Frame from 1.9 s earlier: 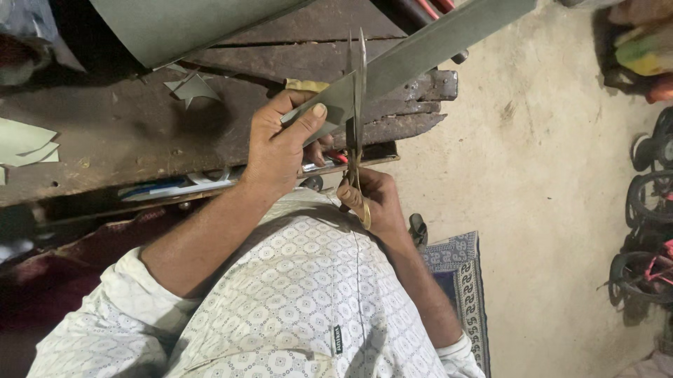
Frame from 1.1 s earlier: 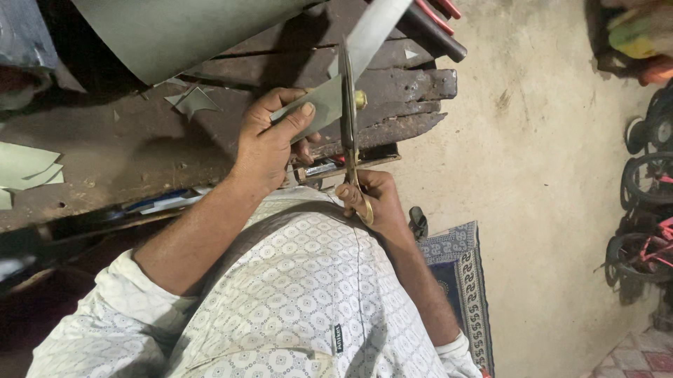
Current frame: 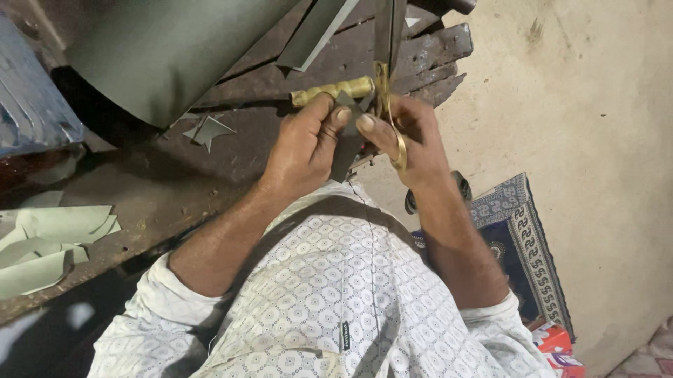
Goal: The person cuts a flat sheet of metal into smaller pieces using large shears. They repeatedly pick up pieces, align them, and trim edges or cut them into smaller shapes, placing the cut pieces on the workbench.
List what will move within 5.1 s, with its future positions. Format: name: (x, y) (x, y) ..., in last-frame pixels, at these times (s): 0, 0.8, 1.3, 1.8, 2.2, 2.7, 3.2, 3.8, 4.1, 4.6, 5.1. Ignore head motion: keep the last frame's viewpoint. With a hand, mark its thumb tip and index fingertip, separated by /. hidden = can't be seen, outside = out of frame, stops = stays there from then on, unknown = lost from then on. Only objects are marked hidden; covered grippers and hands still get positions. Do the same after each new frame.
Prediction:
large brass-handled shears: (384, 76) (390, 135) (394, 137) (415, 121) (441, 111) (447, 114) (447, 118) (455, 115) (455, 119) (455, 122) (465, 120)
small curved grey-green template piece: (346, 136) (371, 115) (376, 115) (400, 46) (464, 21) (487, 22) (486, 28) (478, 48) (478, 53) (478, 54) (469, 76)
left hand: (347, 107)/(339, 119) (370, 90)/(349, 115) (377, 89)/(370, 109) (390, 4)/(387, 40) outside/(448, 16) outside/(472, 19) outside/(471, 19) (476, 1)/(463, 39) (478, 9)/(467, 41) (478, 13)/(465, 49) (468, 44)/(455, 70)
right hand: (363, 124)/(364, 126) (385, 203)/(380, 188) (386, 199)/(396, 197) (413, 190)/(382, 162) (424, 178)/(397, 159) (418, 174)/(403, 165) (420, 185)/(403, 178) (435, 177)/(410, 172) (434, 182)/(414, 181) (429, 182)/(411, 181) (445, 183)/(419, 177)

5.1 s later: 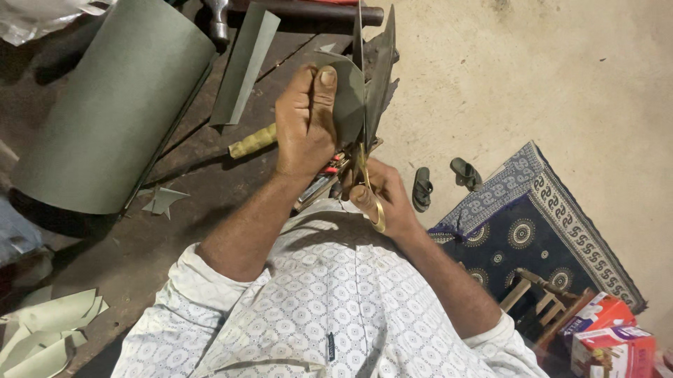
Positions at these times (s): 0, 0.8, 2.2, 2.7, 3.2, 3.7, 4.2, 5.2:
large brass-handled shears: (365, 131) (361, 134) (356, 138) (395, 119) (389, 119) (365, 106) (282, 118) (341, 100)
small curved grey-green template piece: (346, 97) (337, 102) (323, 134) (351, 162) (327, 179) (203, 172) (259, 188) hidden
small folded grey-green piece: hidden hidden hidden (365, 134) (357, 144) (339, 142) (285, 162) (62, 301)
left hand: (329, 72)/(334, 94) (323, 76)/(326, 90) (318, 108)/(317, 127) (351, 169)/(357, 130) (328, 187)/(335, 151) (205, 163)/(198, 144) (275, 185)/(269, 179) (53, 279)/(53, 294)
right hand: (357, 196)/(349, 191) (345, 194)/(355, 199) (351, 196)/(360, 203) (367, 162)/(365, 160) (365, 156)/(363, 157) (353, 146)/(351, 148) (294, 166)/(294, 164) (349, 137)/(356, 132)

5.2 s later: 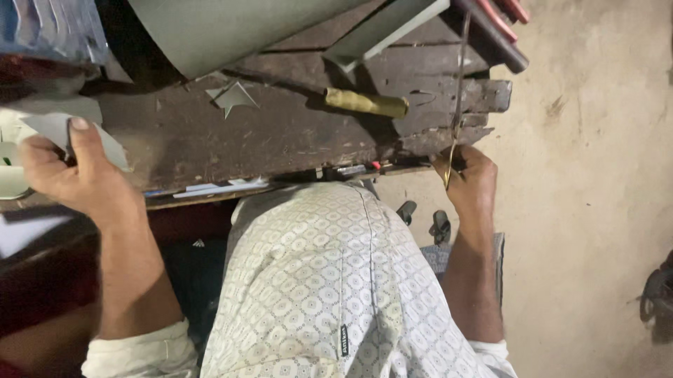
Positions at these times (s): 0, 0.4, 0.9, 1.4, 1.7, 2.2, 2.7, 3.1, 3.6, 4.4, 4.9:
large brass-handled shears: (455, 121) (468, 85) (473, 75) (494, 81) stops
long folded grey-green strip: (387, 31) (387, 31) outside (461, 41) (455, 51) (407, 57) (374, 62) (378, 79) (371, 78) (390, 44) (406, 57)
small curved grey-green template piece: hidden hidden (353, 38) (357, 90) (339, 110) (378, 133) (400, 159) (405, 150) (401, 151) (388, 118) (399, 110)
left hand: (72, 105)/(63, 123) (351, 67)/(341, 58) (371, 23)/(363, 12) (374, 93)/(376, 85) (353, 116)/(340, 109) (366, 144)/(385, 153) (396, 146)/(398, 143) (381, 144)/(390, 129) (365, 137)/(393, 101) (387, 118)/(385, 114) (398, 123)/(381, 97)
right hand: (435, 158)/(443, 157) (462, 129)/(477, 113) (450, 105)/(456, 94) (450, 63)/(448, 58) (440, 76)/(439, 73) (405, 90)/(398, 88) (390, 93)/(373, 94) (410, 108)/(372, 117) (394, 139)/(376, 122) (397, 118)/(379, 94) (405, 92)/(396, 90)

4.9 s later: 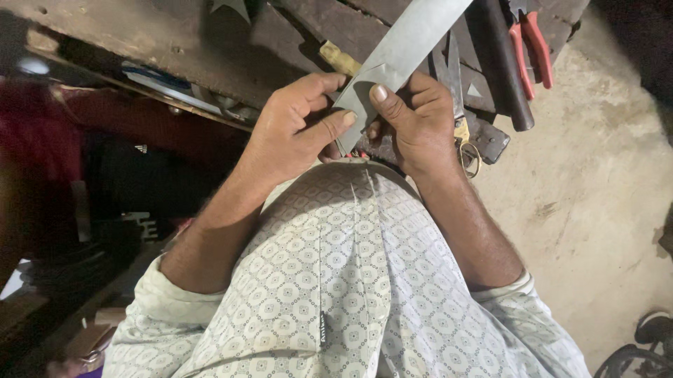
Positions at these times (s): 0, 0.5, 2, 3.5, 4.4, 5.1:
large brass-handled shears: (459, 116) (459, 116) (459, 116) (459, 116) (458, 158) (416, 150)
long folded grey-green strip: (397, 58) (395, 62) (402, 71) (393, 60) (380, 70) (421, 69)
small curved grey-green template piece: (363, 105) (357, 106) (359, 116) (332, 90) (322, 92) (357, 90)
left hand: (352, 114)/(352, 83) (348, 114)/(349, 85) (348, 127)/(356, 99) (329, 96)/(339, 105) (315, 101)/(321, 108) (348, 93)/(356, 105)
right hand: (376, 88)/(372, 85) (371, 93)/(370, 84) (373, 110)/(371, 99) (420, 132)/(428, 118) (429, 198)/(450, 190) (403, 217)/(395, 190)

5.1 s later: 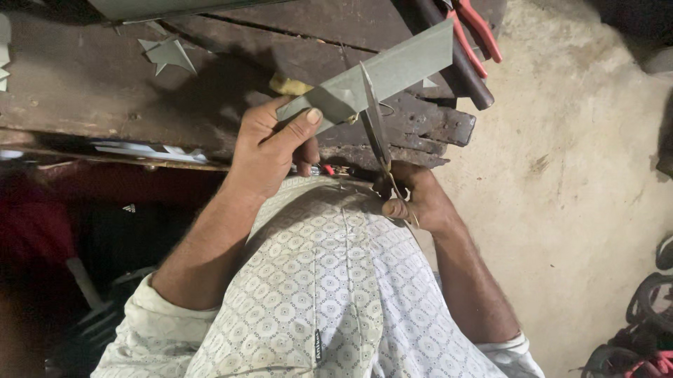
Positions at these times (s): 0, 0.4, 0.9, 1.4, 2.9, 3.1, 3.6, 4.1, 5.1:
large brass-handled shears: (383, 155) (376, 142) (374, 135) (373, 136) (312, 110) (309, 120) (317, 121) (316, 127) (309, 133)
long folded grey-green strip: (370, 82) (371, 74) (372, 69) (371, 71) (303, 33) stops
small curved grey-green template piece: (320, 108) (312, 107) (312, 103) (312, 103) (271, 82) (273, 82) (276, 78) (279, 79) (255, 84)
left hand: (312, 114)/(322, 121) (311, 112)/(323, 118) (313, 109)/(326, 111) (312, 109)/(320, 123) (288, 88)/(302, 83) (289, 86)/(304, 83) (296, 86)/(308, 87) (295, 85)/(309, 88) (278, 91)/(287, 89)
right hand: (390, 215)/(380, 188) (385, 204)/(379, 180) (374, 194)/(380, 178) (369, 192)/(378, 180) (377, 175)/(345, 144) (362, 190)/(333, 151) (363, 198)/(341, 157) (361, 200)/(339, 155) (350, 187)/(361, 172)

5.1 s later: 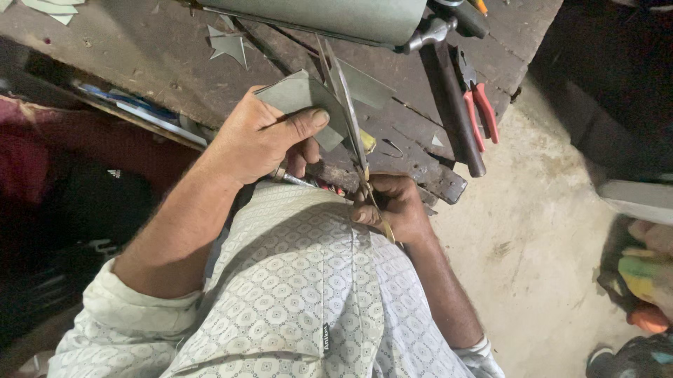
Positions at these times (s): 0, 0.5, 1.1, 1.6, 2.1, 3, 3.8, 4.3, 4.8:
large brass-handled shears: (359, 158) (358, 155) (366, 159) (360, 159) (365, 164) (361, 164) (372, 177) (387, 157) (394, 109)
small curved grey-green template piece: (305, 106) (308, 103) (323, 122) (319, 125) (330, 139) (323, 144) (333, 169) (332, 175) (351, 170)
left hand: (324, 118)/(329, 119) (324, 116)/(330, 116) (336, 137)/(345, 139) (331, 139)/(341, 141) (339, 153)/(354, 150) (330, 160)/(342, 158) (336, 184)/(332, 195) (337, 186)/(330, 199) (350, 186)/(336, 187)
right hand: (353, 219)/(363, 209) (355, 217)/(360, 206) (363, 218)/(367, 204) (360, 219)/(365, 205) (372, 222)/(359, 199) (368, 222)/(371, 203) (376, 231)/(389, 208) (379, 209)/(384, 197) (362, 159)/(369, 145)

